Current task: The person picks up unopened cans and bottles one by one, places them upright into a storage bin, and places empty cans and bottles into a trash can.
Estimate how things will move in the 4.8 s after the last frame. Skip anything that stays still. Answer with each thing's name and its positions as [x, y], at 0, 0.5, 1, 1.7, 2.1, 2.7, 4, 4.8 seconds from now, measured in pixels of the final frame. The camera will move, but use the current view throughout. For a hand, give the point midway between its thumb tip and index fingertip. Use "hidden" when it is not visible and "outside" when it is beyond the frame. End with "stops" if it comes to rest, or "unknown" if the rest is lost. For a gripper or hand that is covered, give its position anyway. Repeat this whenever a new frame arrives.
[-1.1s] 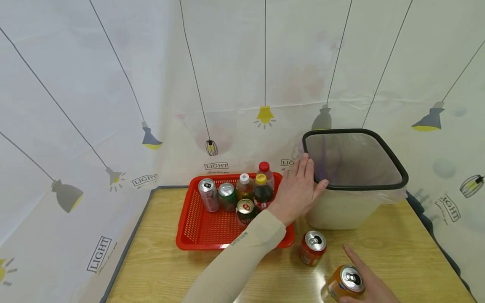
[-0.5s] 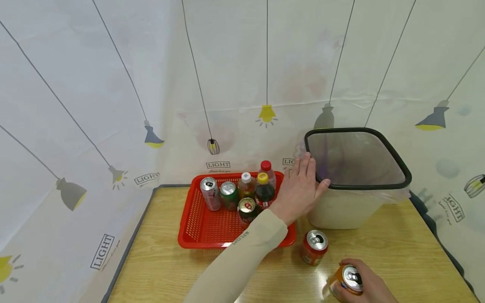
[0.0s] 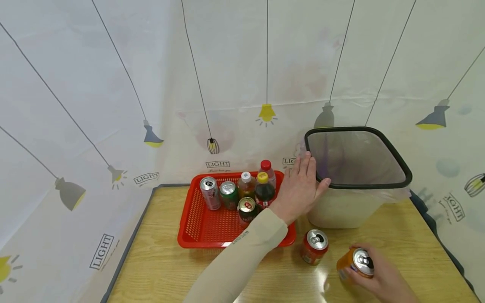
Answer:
orange soda can: [356, 263] [393, 203] [369, 160] [356, 164] hidden hidden hidden hidden
right hand: [343, 252] [381, 191] [365, 151] [343, 160] [357, 155] [353, 216] [305, 233] [312, 235]

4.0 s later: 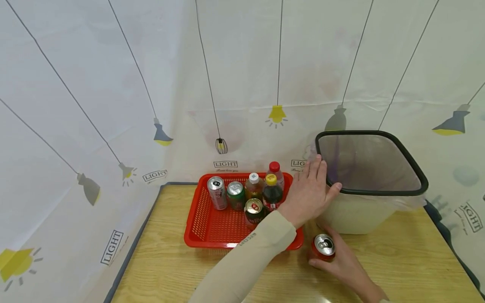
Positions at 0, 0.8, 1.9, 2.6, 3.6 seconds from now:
red cola can: [322, 249] [331, 252] [387, 223] [390, 171] [368, 173]
right hand: [312, 237] [320, 240] [378, 210] [385, 159] [358, 166]

